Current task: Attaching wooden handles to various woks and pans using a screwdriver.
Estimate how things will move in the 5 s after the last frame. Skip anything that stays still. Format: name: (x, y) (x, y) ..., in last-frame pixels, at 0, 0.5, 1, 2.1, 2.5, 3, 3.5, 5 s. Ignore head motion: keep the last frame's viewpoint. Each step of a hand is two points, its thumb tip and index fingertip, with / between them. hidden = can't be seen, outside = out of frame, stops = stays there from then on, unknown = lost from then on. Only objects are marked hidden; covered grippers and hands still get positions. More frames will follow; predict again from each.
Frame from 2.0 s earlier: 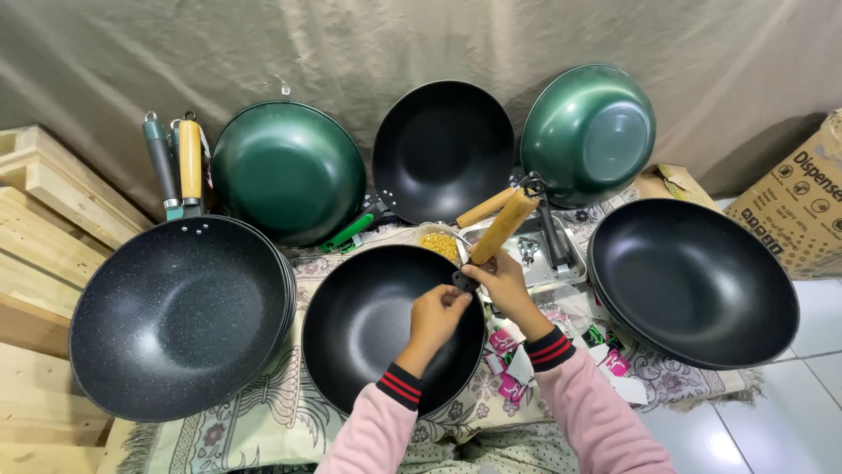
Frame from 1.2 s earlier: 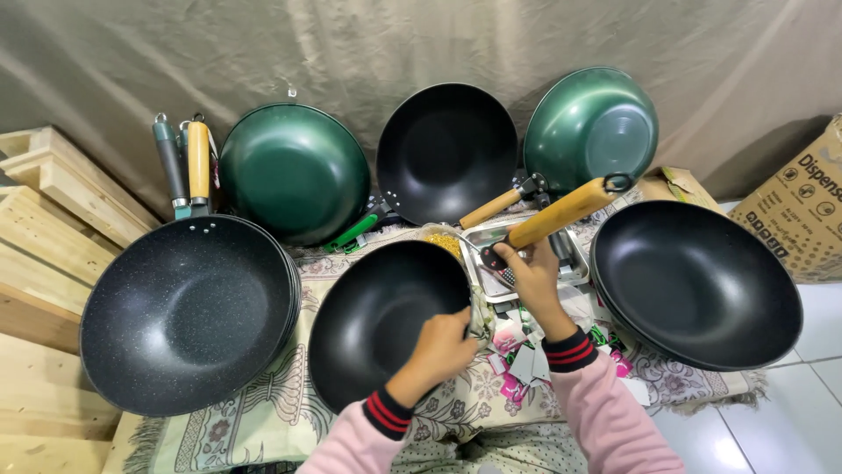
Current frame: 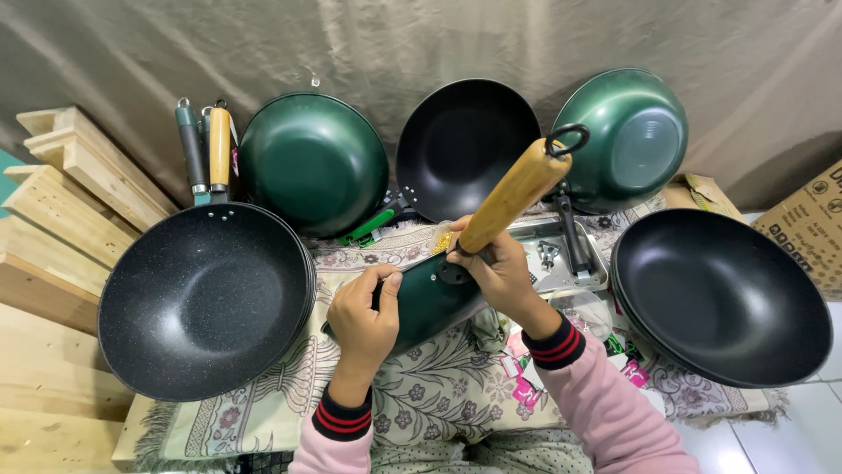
wooden handle with hanging loop: (513, 196) (484, 189) (460, 182) (457, 210) (447, 225) (435, 236) (436, 241) (404, 236)
left hand: (392, 269)/(400, 280) (388, 264)/(394, 273) (380, 262)/(385, 270) (383, 270)/(384, 284) (402, 275)/(406, 290) (395, 275)/(400, 289) (398, 303)/(399, 287) (399, 291)/(387, 290)
right hand: (450, 256)/(453, 228) (431, 253)/(434, 229) (421, 256)/(420, 224) (417, 268)/(418, 252) (414, 279)/(419, 268) (410, 284)/(409, 273) (411, 284)/(405, 272) (427, 254)/(417, 243)

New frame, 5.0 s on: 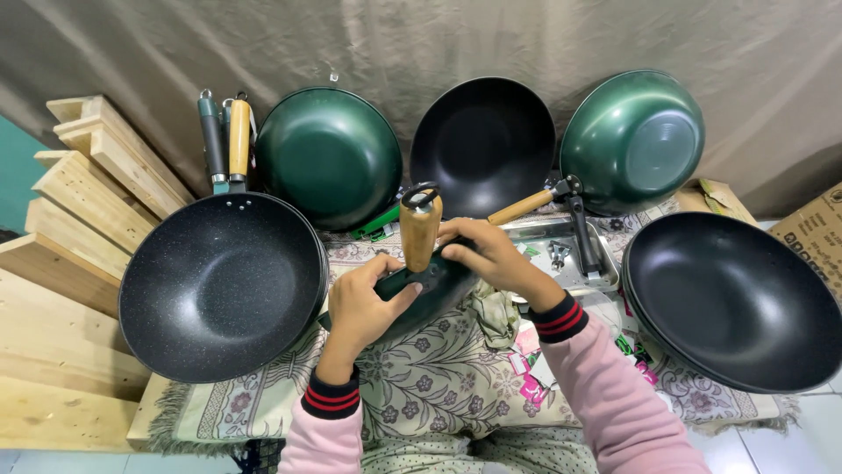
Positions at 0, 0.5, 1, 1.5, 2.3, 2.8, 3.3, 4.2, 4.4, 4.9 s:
green wok with black interior: (421, 298) (424, 301) (423, 304) (421, 305) (420, 306) (425, 305) (429, 274) (432, 269) stops
wooden handle with hanging loop: (420, 230) (432, 235) (442, 243) (444, 242) (451, 238) (442, 245) (407, 230) stops
right hand: (442, 249)/(433, 238) (435, 278)/(428, 256) (437, 287)/(429, 260) (431, 286)/(423, 260) (439, 285)/(433, 259) (430, 288)/(425, 261) (501, 257)/(504, 227) (573, 328)/(571, 324) (581, 320)/(576, 319) (578, 324)/(574, 322)

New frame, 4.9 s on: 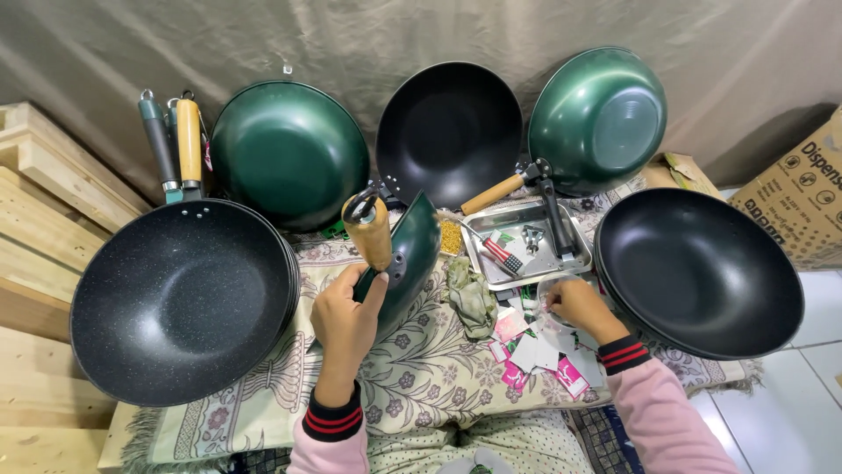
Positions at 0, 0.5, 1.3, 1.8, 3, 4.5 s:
green wok with black interior: (405, 267) (403, 267) (403, 271) (398, 271) (368, 299) (362, 297)
wooden handle with hanging loop: (368, 230) (374, 230) (377, 231) (390, 232) (417, 252) (410, 257)
left hand: (382, 271)/(380, 282) (383, 270)/(380, 282) (382, 274)/(381, 284) (385, 275)/(382, 287) (391, 286)/(390, 297) (384, 288)/(384, 302)
right hand: (554, 307)/(551, 306) (551, 312)/(549, 308) (555, 300)/(559, 296) (487, 255)/(489, 249) (391, 265)/(380, 264) (381, 273)/(367, 280)

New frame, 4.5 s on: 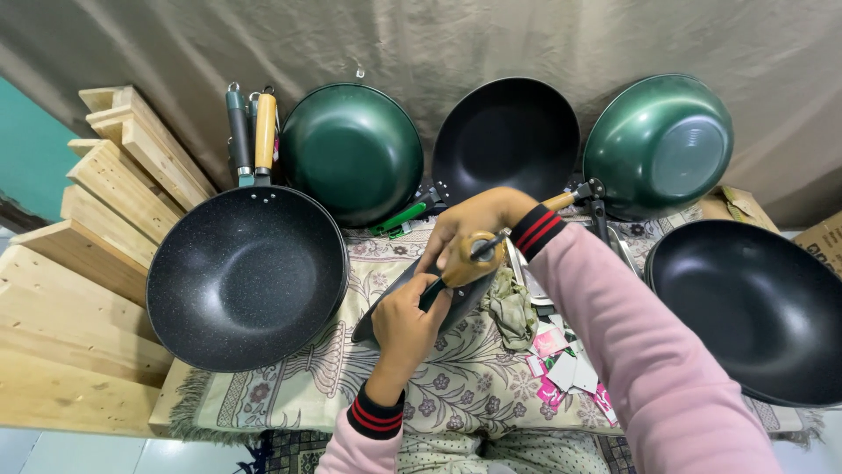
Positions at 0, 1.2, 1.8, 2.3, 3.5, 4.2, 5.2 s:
green wok with black interior: (421, 291) (449, 304) (453, 264) (452, 263) (453, 268) (451, 270) (438, 270)
wooden handle with hanging loop: (471, 258) (465, 251) (424, 237) (431, 244) (436, 250) (442, 250) (451, 252)
left hand: (444, 284)/(441, 298) (446, 284)/(438, 308) (443, 269)/(438, 300) (445, 266)/(441, 304) (446, 272)/(438, 312) (448, 276)/(439, 311) (449, 280)/(444, 309)
right hand: (439, 271)/(423, 276) (459, 290)/(427, 252) (581, 273)/(579, 257) (604, 334)/(596, 321) (621, 323)/(607, 313) (604, 330)/(607, 326) (463, 281)/(465, 273)

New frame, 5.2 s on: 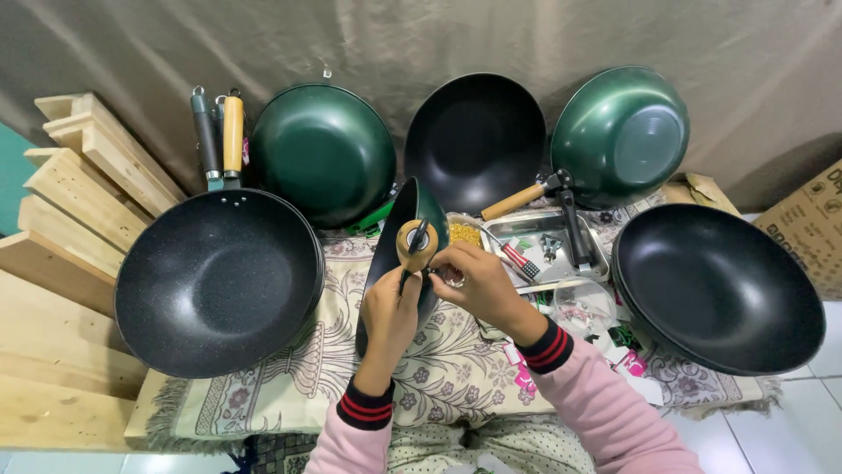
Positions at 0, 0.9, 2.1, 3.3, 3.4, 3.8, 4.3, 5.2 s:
left hand: (416, 272)/(413, 302) (413, 273)/(413, 301) (412, 272)/(409, 302) (415, 274)/(412, 303) (415, 274)/(411, 305) (416, 274)/(411, 306) (416, 273)/(409, 306) (410, 280)/(422, 273)

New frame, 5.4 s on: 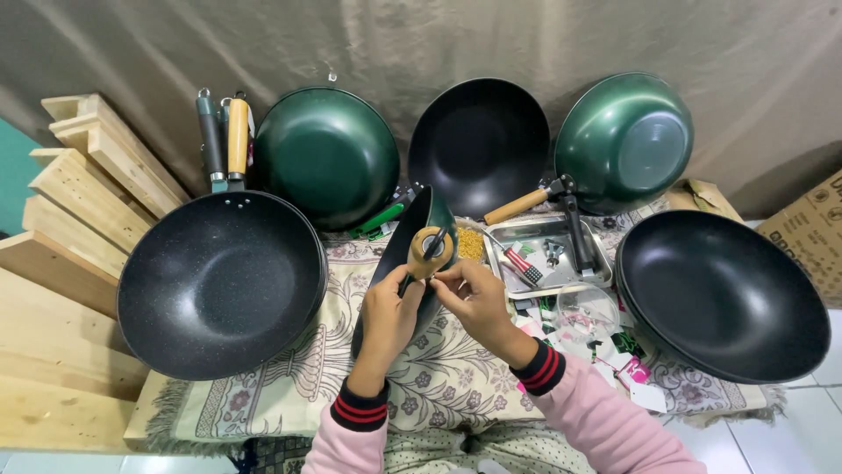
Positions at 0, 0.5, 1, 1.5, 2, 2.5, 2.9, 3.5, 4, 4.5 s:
green wok with black interior: (397, 263) (399, 264) (399, 264) (398, 265) (400, 266) (406, 271) (414, 275) (427, 284) (411, 301) (408, 299)
wooden handle with hanging loop: (430, 252) (436, 254) (429, 253) (429, 252) (435, 254) (450, 253) (530, 259) (574, 243) (548, 257) (548, 274)
left hand: (414, 284)/(426, 280) (418, 283)/(426, 278) (415, 284)/(424, 283) (415, 282)/(424, 290) (419, 283)/(428, 287) (423, 285)/(430, 281) (467, 289)/(463, 280) (489, 335)/(492, 325) (488, 339)/(488, 333) (506, 328)/(503, 298)
right hand: (437, 282)/(440, 277) (436, 280)/(438, 278) (442, 277)/(431, 272) (433, 279)/(436, 276) (434, 278)/(438, 281) (456, 274)/(457, 268) (484, 275)/(488, 254) (553, 255)/(551, 248) (512, 274)/(517, 264) (511, 287)/(510, 290)

